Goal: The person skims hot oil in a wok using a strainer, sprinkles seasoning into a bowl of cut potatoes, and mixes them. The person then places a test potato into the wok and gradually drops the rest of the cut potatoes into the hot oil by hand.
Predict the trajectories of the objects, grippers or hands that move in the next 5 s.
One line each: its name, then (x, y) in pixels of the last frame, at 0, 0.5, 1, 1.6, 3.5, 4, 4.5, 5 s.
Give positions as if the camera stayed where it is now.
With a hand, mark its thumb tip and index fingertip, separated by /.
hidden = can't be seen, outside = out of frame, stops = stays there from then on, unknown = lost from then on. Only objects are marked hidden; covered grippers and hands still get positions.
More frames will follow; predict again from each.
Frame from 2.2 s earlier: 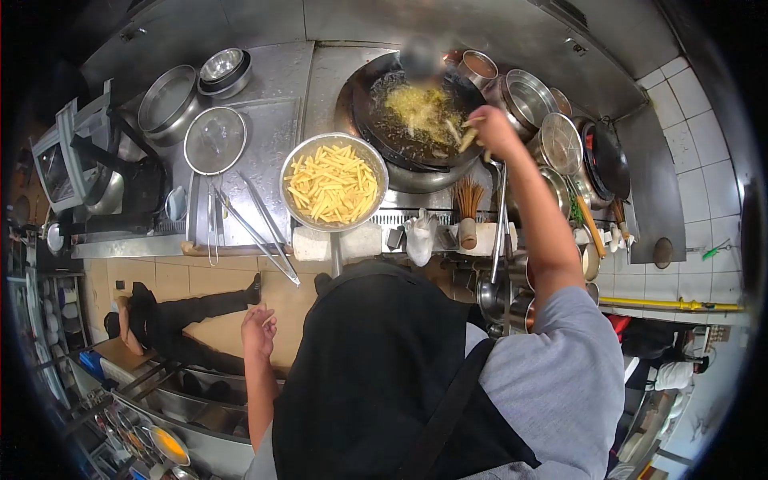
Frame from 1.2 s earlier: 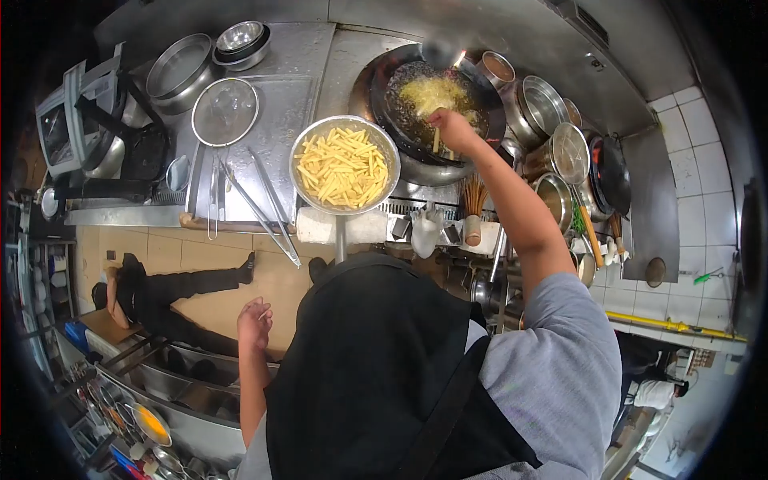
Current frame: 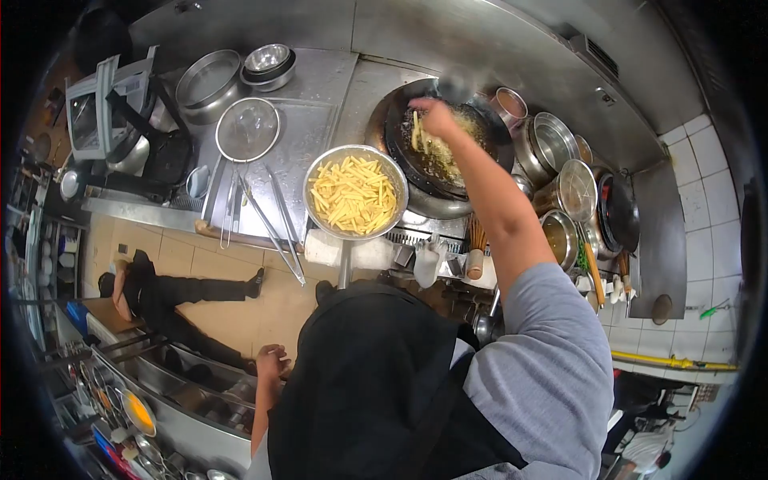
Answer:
left hand: (279, 348)/(278, 345) (270, 338)/(271, 338) (253, 331)/(251, 329) (271, 304)/(271, 297) (243, 306)/(244, 305) (243, 331)/(244, 330) (274, 295)/(275, 293) (286, 304)/(287, 298)
right hand: (429, 116)/(417, 103) (348, 166)/(340, 133) (352, 190)/(341, 177) (351, 188)/(352, 183) (314, 113)/(315, 88) (347, 215)/(337, 191) (363, 183)/(365, 172) (353, 193)/(360, 185)

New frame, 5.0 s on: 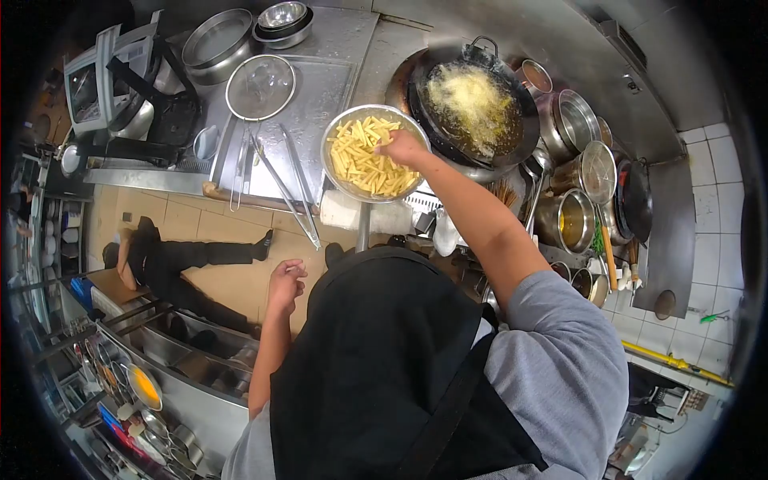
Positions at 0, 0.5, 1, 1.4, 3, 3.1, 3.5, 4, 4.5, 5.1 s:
handful of potato strips: (382, 145) (482, 114) (460, 100) (529, 23) hidden hidden hidden hidden hidden hidden
handful of potato strips: hidden hidden hidden hidden hidden hidden hidden (381, 129) (387, 152) (378, 152)
left hand: (300, 269)/(300, 263) (289, 272)/(288, 265) (293, 281)/(292, 274) (275, 288)/(274, 282) unknown
right hand: (374, 154)/(382, 147) (468, 127)/(481, 126) (468, 112)/(470, 106) (538, 46)/(530, 38) unknown

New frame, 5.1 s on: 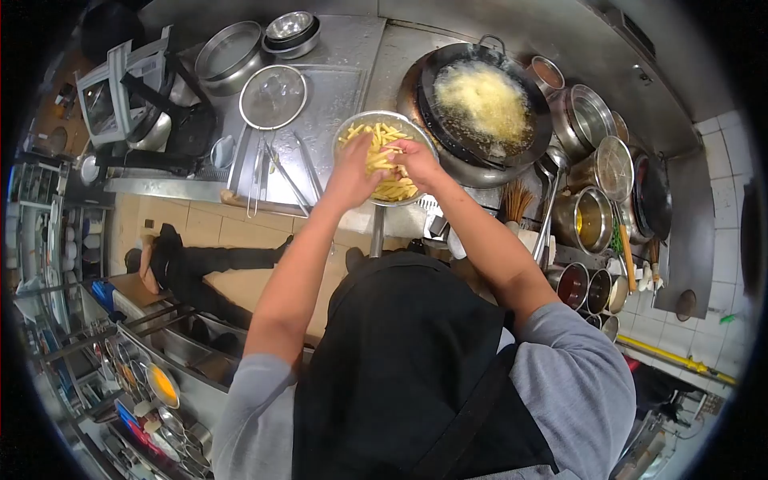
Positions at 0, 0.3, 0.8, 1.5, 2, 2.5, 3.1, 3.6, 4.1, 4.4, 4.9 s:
handful of potato strips: (386, 156) (400, 143) (469, 121) (464, 127) hidden hidden hidden hidden hidden hidden hidden
handful of potato strips: hidden hidden (392, 138) (373, 142) (373, 143) (388, 145) (481, 136) hidden hidden hidden hidden
left hand: (373, 164)/(364, 138) (403, 159)/(402, 152) (398, 136)/(409, 132) (377, 141)/(379, 135) (377, 142)/(378, 137) (395, 146)/(398, 141) (477, 124)/(471, 125) (426, 90)/(420, 75) (421, 219)/(416, 211) (421, 219)/(417, 212) (421, 228)/(411, 220)
right hand: (388, 155)/(383, 150) (402, 148)/(402, 147) (475, 121)/(473, 119) (479, 124)/(471, 115) (498, 131)/(494, 128) (544, 170)/(546, 162) (494, 143)/(495, 139) (546, 228)/(544, 225) (494, 274)/(491, 273) (488, 265)/(488, 264) (476, 262)/(476, 260)

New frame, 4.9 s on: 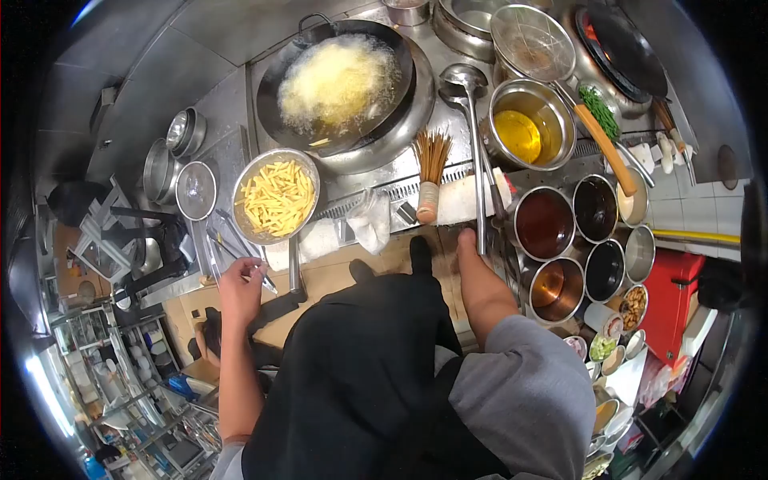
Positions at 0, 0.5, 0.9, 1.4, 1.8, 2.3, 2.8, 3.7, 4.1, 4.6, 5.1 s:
handful of potato strips: hidden hidden hidden hidden hidden hidden hidden (245, 166) (317, 95) (262, 44) hidden
left hand: (262, 267)/(257, 263) (267, 268)/(263, 262) (267, 269)/(262, 262) (264, 272)/(260, 266) (263, 276)/(258, 271) (242, 298)/(240, 293) (252, 239)/(248, 235) (235, 205)/(252, 197) (239, 230)/(250, 220) (198, 290)/(204, 279) (206, 330)/(209, 323)
right hand: (460, 226)/(460, 224) (468, 225)/(468, 224) (466, 225)/(466, 225) (462, 234)/(458, 235) (432, 259)/(433, 261) (316, 134)/(314, 132) (264, 227)/(251, 198) (242, 183)/(242, 170) (319, 109)/(319, 98) (267, 52)/(277, 45) (282, 105)/(278, 92)

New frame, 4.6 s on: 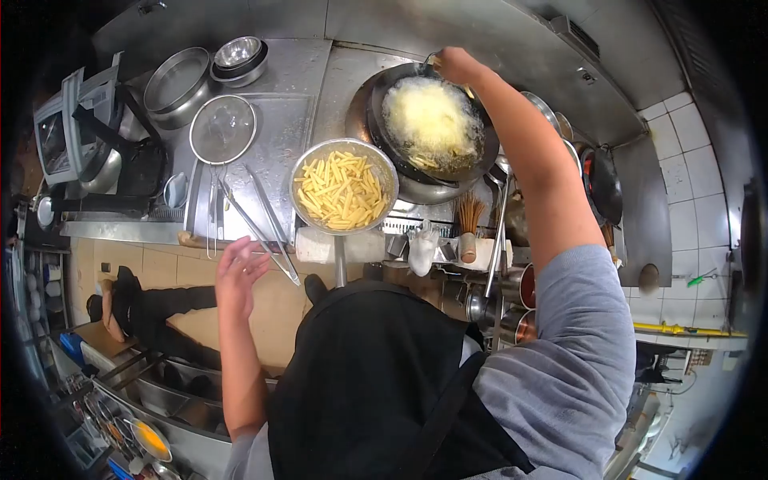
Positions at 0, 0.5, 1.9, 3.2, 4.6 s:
steel bowl of potato strips: (344, 186) (344, 186) (347, 178) (380, 179) (383, 166)
handful of potato strips: hidden hidden (347, 164) (471, 106) hidden
left hand: (245, 251)/(248, 240) (208, 306)/(209, 297) (322, 223)/(319, 213) (354, 231)/(346, 216) (348, 211)/(345, 198)
right hand: (436, 70)/(442, 70) (414, 117)/(411, 102) (345, 177)/(343, 166) (471, 94)/(466, 91) (387, 145)/(382, 125)

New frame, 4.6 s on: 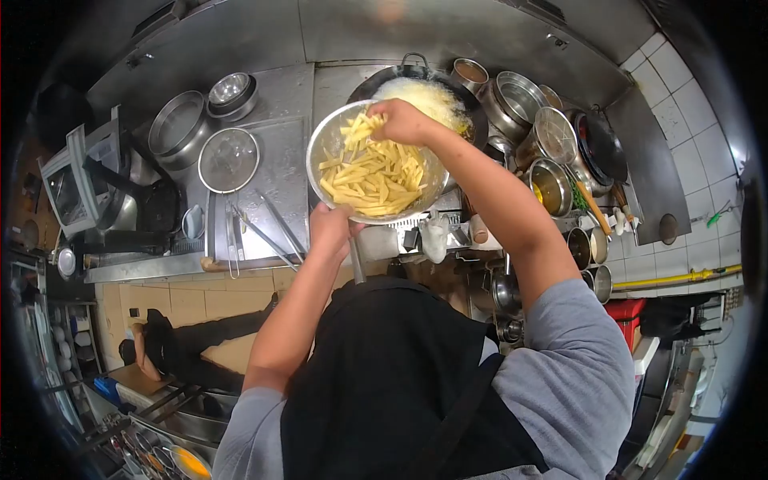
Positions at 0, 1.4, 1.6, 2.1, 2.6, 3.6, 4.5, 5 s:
steel bowl of potato strips: (378, 162) (362, 183) (339, 199) (296, 228) (317, 206) (366, 162) (337, 184) (335, 179)
handful of potato strips: (362, 127) (431, 98) (429, 87) (419, 48) hidden hidden hidden hidden
handful of potato strips: hidden hidden hidden hidden hidden (358, 128) (429, 128) hidden
left hand: (352, 206)/(347, 195) (340, 237)/(333, 226) (321, 258)/(314, 246) (286, 288)/(280, 274) (303, 261)/(297, 249) (343, 209)/(340, 199) (318, 238)/(310, 229) (316, 232)/(309, 222)
right hand: (375, 140)/(368, 124) (425, 103)/(431, 96) (418, 81)/(420, 80) (420, 55)/(422, 53) (400, 103)/(394, 106) (364, 145)/(361, 134) (427, 132)/(434, 122) (452, 81)/(451, 64)

